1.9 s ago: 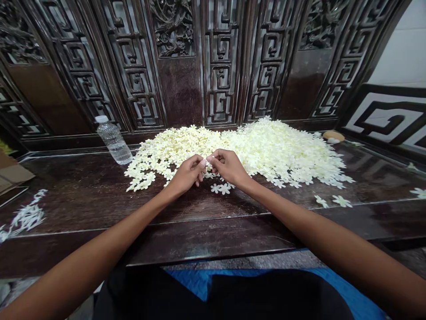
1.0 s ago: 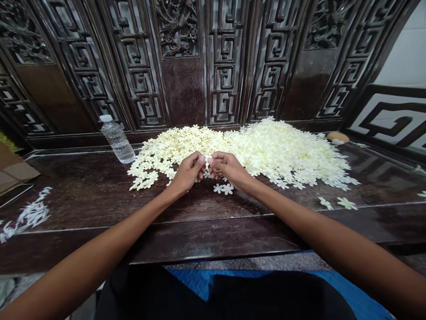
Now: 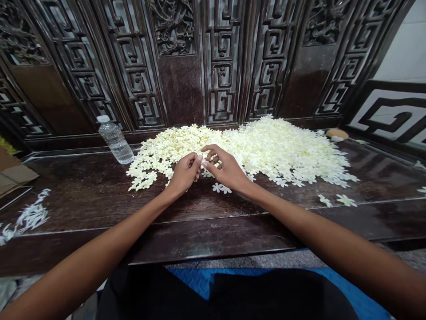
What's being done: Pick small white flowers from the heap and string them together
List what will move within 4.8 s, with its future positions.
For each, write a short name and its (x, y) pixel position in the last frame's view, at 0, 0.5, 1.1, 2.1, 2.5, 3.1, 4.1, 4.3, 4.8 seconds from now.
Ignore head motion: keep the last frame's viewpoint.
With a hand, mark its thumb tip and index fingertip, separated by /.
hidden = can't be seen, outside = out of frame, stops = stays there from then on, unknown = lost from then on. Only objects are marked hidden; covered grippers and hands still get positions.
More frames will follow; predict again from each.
right hand: (203, 162)/(202, 154) (201, 163)/(200, 161) (205, 159)/(206, 159) (202, 161)/(205, 158) (202, 161)/(203, 159) (200, 162)/(203, 162) (204, 156)/(209, 158) (204, 158)/(205, 153) (199, 163)/(197, 154)

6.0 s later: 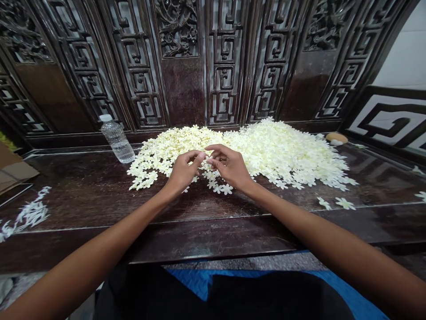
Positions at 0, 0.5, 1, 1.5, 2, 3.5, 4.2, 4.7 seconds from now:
left hand: (208, 154)/(207, 161) (208, 155)/(200, 164) (202, 154)/(197, 159) (209, 158)/(203, 163) (205, 152)/(201, 163) (206, 153)/(202, 162) (209, 156)/(203, 162) (206, 151)/(196, 162)

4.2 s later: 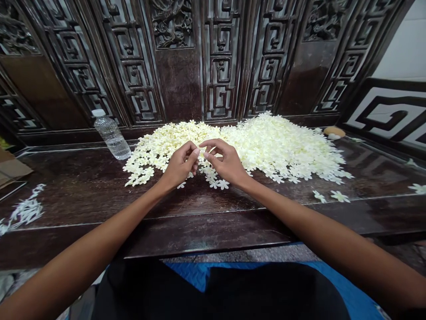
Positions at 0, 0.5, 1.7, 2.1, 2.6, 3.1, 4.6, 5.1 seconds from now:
right hand: (201, 153)/(200, 148) (197, 157)/(196, 151) (200, 152)/(203, 153) (199, 154)/(199, 151) (198, 156)/(198, 151) (199, 158)/(196, 155) (217, 146)/(213, 147) (201, 152)/(203, 158)

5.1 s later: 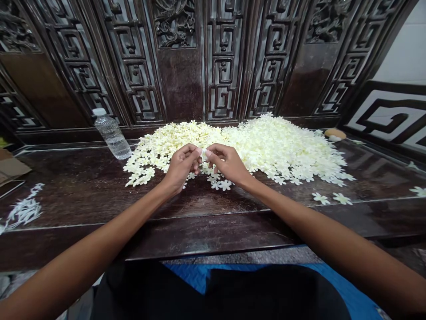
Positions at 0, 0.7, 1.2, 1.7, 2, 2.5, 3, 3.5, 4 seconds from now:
small stack of white flowers: (203, 154) (206, 153) (206, 152) (208, 155) (206, 155) (219, 145) (210, 152) (204, 161) (204, 155)
left hand: (205, 150)/(199, 156) (201, 152)/(198, 156) (205, 151)/(200, 157) (205, 154)/(203, 160) (206, 154)/(202, 161) (193, 170)/(191, 170) (201, 158)/(201, 155) (205, 152)/(201, 161) (204, 151)/(195, 157)
right hand: (204, 152)/(205, 158) (210, 146)/(213, 156) (215, 148)/(210, 151) (214, 150)/(209, 141) (210, 153)/(205, 146) (220, 145)/(214, 142) (209, 148)/(210, 151) (206, 157)/(207, 159) (209, 151)/(210, 154)

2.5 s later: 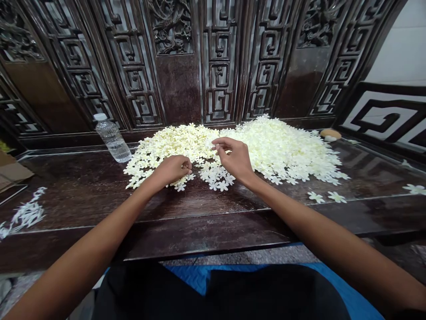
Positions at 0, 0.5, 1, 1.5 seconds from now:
small stack of white flowers: (216, 147) (207, 154) (201, 163) (202, 157)
left hand: (191, 172)/(189, 172) (199, 160)/(200, 157) (202, 154)/(199, 163) (201, 153)/(193, 159)
right hand: (217, 147)/(211, 145) (207, 150)/(208, 153) (203, 159)/(205, 161) (207, 153)/(207, 156)

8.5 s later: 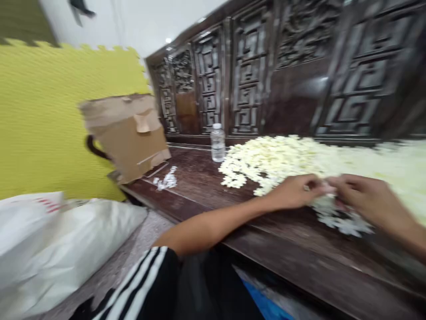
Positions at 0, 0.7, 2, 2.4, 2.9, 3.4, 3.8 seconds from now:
left hand: (337, 189)/(320, 192) (322, 179)/(315, 188) (328, 176)/(320, 185) (331, 178)/(321, 185) (338, 181)/(328, 188) stops
right hand: (326, 177)/(336, 197) (324, 180)/(330, 187) (333, 179)/(342, 186) (334, 181)/(342, 186) (330, 182)/(339, 186) (338, 180)/(345, 185) (338, 182)/(346, 188)

